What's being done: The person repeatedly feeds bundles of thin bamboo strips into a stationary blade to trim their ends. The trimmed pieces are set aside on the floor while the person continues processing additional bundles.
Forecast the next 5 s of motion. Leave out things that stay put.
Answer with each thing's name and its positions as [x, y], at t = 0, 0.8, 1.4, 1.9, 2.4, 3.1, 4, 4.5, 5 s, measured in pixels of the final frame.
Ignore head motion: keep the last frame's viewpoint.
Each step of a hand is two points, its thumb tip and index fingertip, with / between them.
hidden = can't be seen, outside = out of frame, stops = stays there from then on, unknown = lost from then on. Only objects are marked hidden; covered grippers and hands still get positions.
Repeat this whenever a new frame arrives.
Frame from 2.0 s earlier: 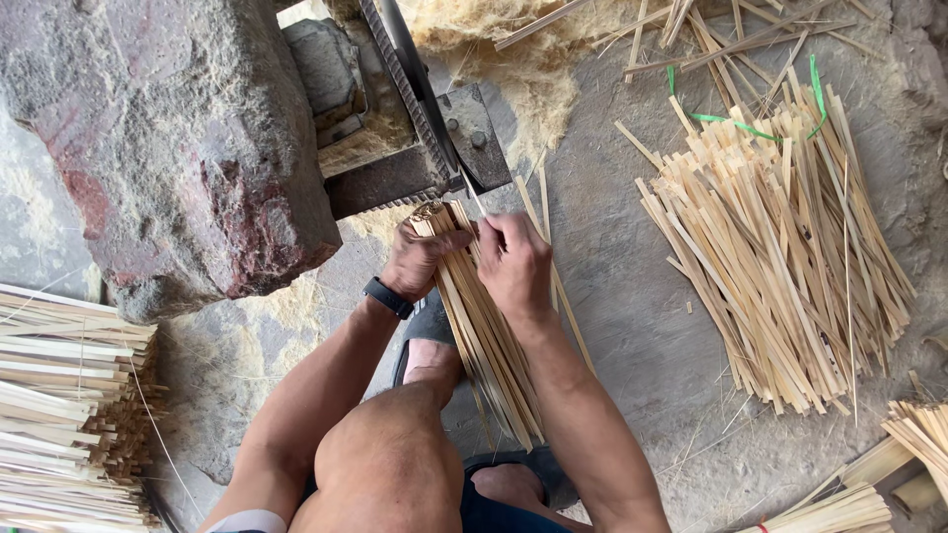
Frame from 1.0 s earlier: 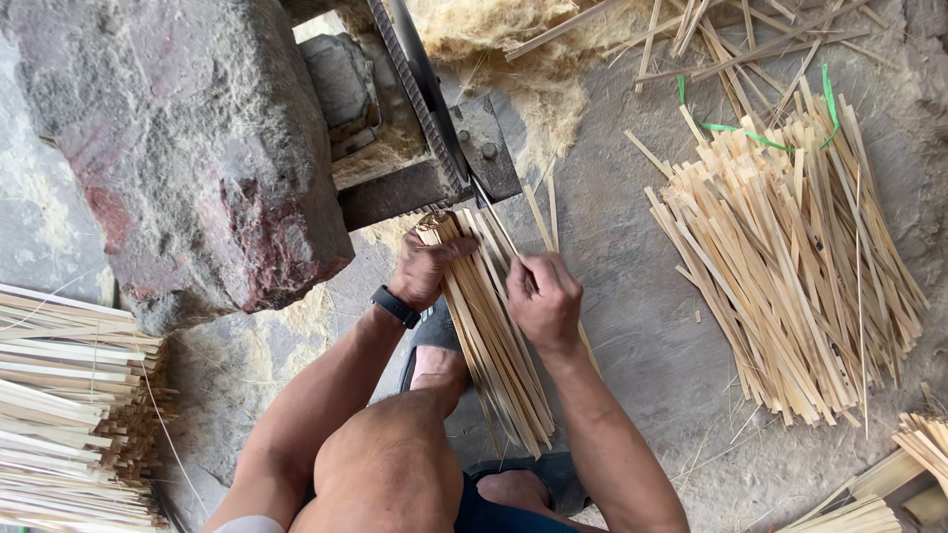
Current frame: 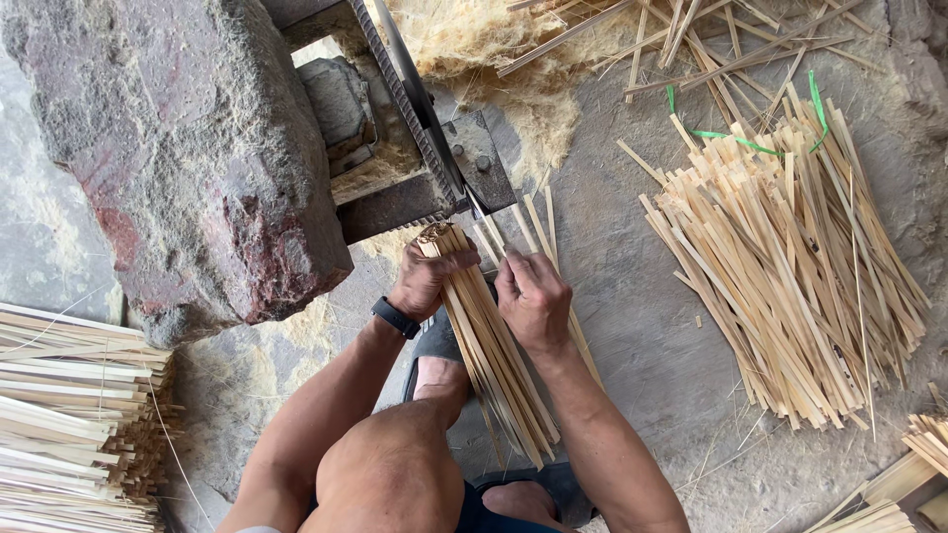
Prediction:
left hand: [461, 261]/[466, 239] [465, 260]/[469, 240] [461, 269]/[462, 253] [447, 281]/[448, 264] [467, 272]/[469, 259] [472, 255]/[474, 243] [475, 259]/[474, 241] [468, 258]/[470, 244] [467, 262]/[468, 239]
right hand: [506, 261]/[507, 248] [510, 265]/[511, 259] [488, 238]/[489, 230] [507, 308]/[515, 302] [513, 311]/[511, 301] [511, 266]/[512, 258] [514, 298]/[519, 282] [502, 252]/[503, 237] [496, 251]/[497, 240]

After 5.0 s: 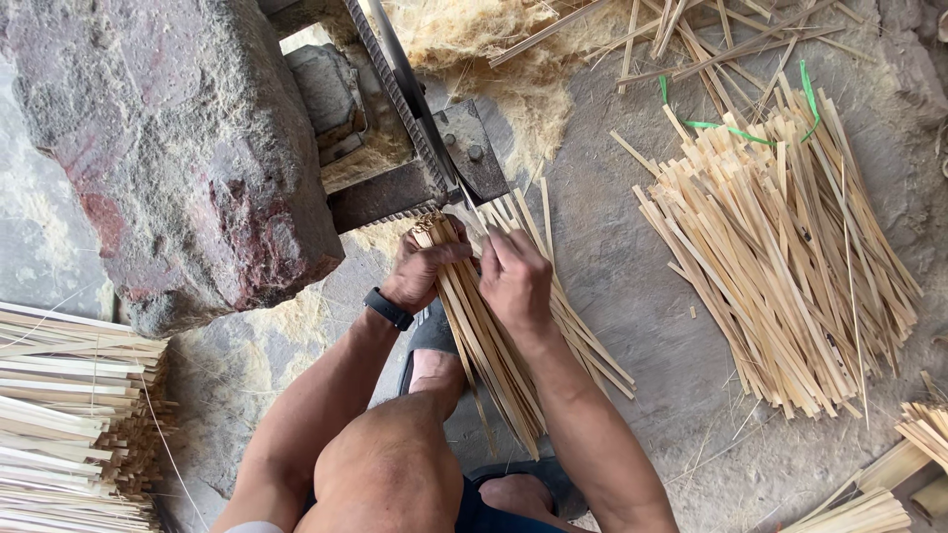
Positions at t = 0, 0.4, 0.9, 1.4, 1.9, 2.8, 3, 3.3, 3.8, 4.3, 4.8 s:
right hand: [489, 240]/[490, 229] [502, 284]/[514, 270] [479, 223]/[478, 218] [504, 262]/[504, 258] [512, 268]/[517, 258] [493, 236]/[495, 232] [509, 279]/[515, 268] [482, 230]/[484, 222] [502, 269]/[501, 261] [507, 274]/[514, 257] [501, 241]/[502, 225]

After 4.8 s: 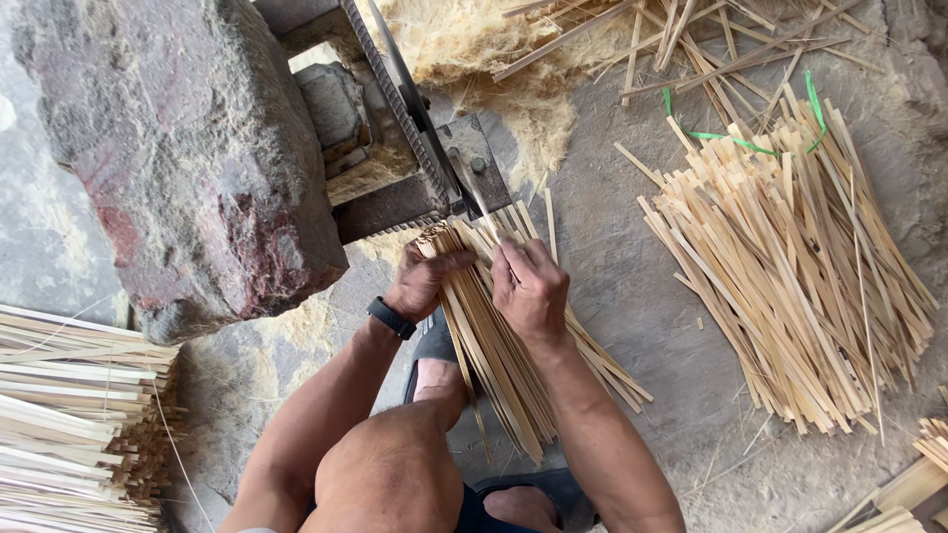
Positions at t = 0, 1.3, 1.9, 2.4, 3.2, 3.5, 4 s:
right hand: [502, 252]/[503, 236] [502, 259]/[504, 247] [486, 240]/[488, 229] [506, 277]/[503, 272] [502, 296]/[501, 292] [512, 272]/[512, 264] [499, 254]/[500, 246]

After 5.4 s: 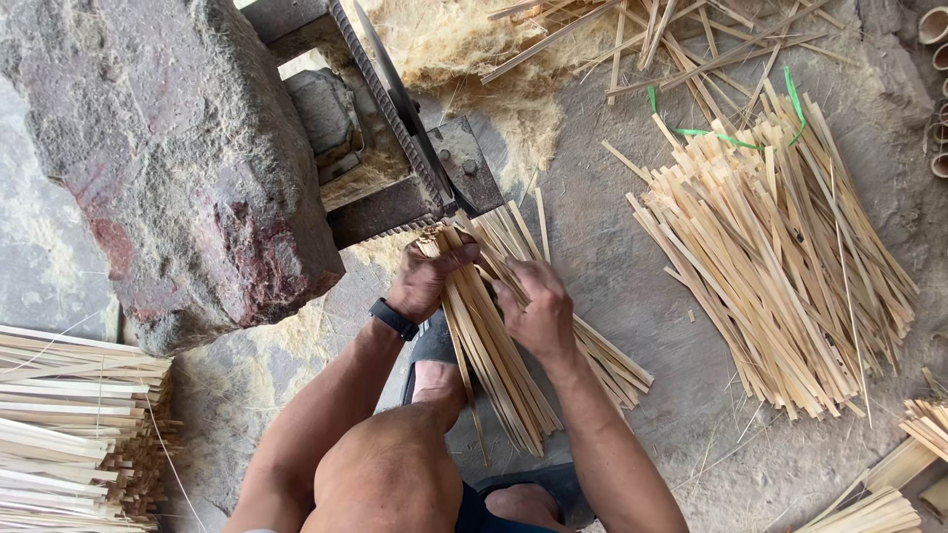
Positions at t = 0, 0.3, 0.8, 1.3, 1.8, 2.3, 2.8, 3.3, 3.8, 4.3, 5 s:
right hand: [507, 281]/[513, 261] [505, 270]/[506, 261] [504, 282]/[511, 268] [476, 236]/[476, 228] [494, 257]/[494, 246] [504, 294]/[510, 277] [485, 241]/[484, 233] [504, 273]/[503, 266] [498, 254]/[499, 243] [496, 248]/[497, 235] [479, 238]/[480, 231]

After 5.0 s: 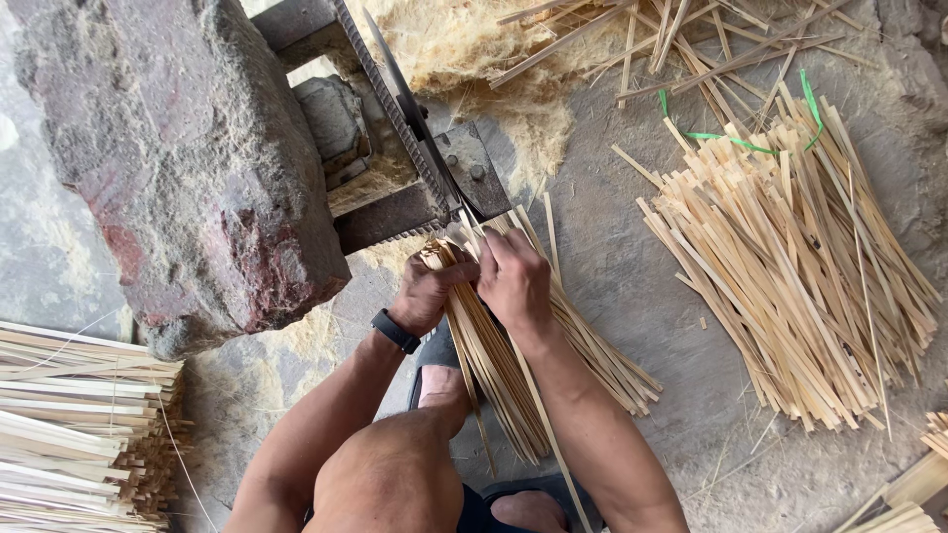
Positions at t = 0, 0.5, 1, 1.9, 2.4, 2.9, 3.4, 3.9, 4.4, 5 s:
bundle of thin bamboo strips: [483, 348] [482, 345] [485, 345] [487, 347] [483, 347] [484, 349] [484, 349] [485, 346] [463, 352] [475, 355]
left hand: [471, 270]/[472, 259] [462, 275]/[465, 262] [471, 272]/[473, 262] [476, 264]/[471, 251] [470, 270]/[470, 253] [470, 264]/[470, 253] [471, 277]/[469, 263] [468, 275]/[472, 259] [418, 297]/[425, 283] [432, 265]/[430, 254]
right hand: [485, 244]/[486, 236] [501, 307]/[505, 311] [501, 299]/[499, 293] [505, 295]/[504, 288] [489, 253]/[491, 246] [515, 279]/[514, 272] [513, 278]/[516, 271] [495, 252]/[496, 246] [534, 298]/[543, 279] [531, 305]/[535, 301]

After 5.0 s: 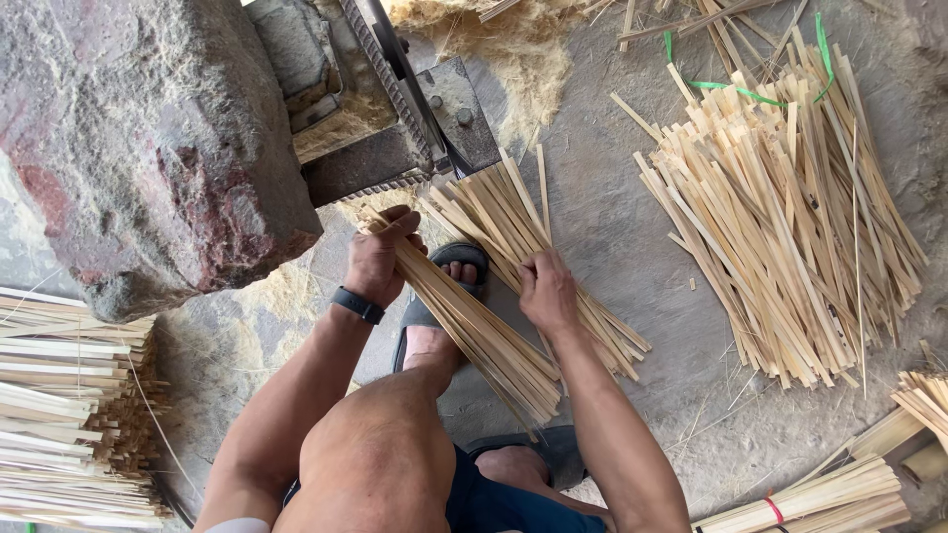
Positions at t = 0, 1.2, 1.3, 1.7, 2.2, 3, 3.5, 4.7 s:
left hand: [415, 220]/[414, 209] [439, 255]/[443, 236] [447, 252]/[447, 235] [468, 243]/[469, 223] [459, 229]/[459, 215] [463, 222]/[465, 212] [459, 224]/[459, 209] [462, 230]/[466, 214]
right hand: [519, 264]/[524, 260] [797, 56]/[804, 11] [743, 59]/outside [494, 267]/[495, 257] [470, 199]/[471, 194] [510, 269]/[520, 249] [470, 198]/[472, 188] [491, 265]/[488, 262]

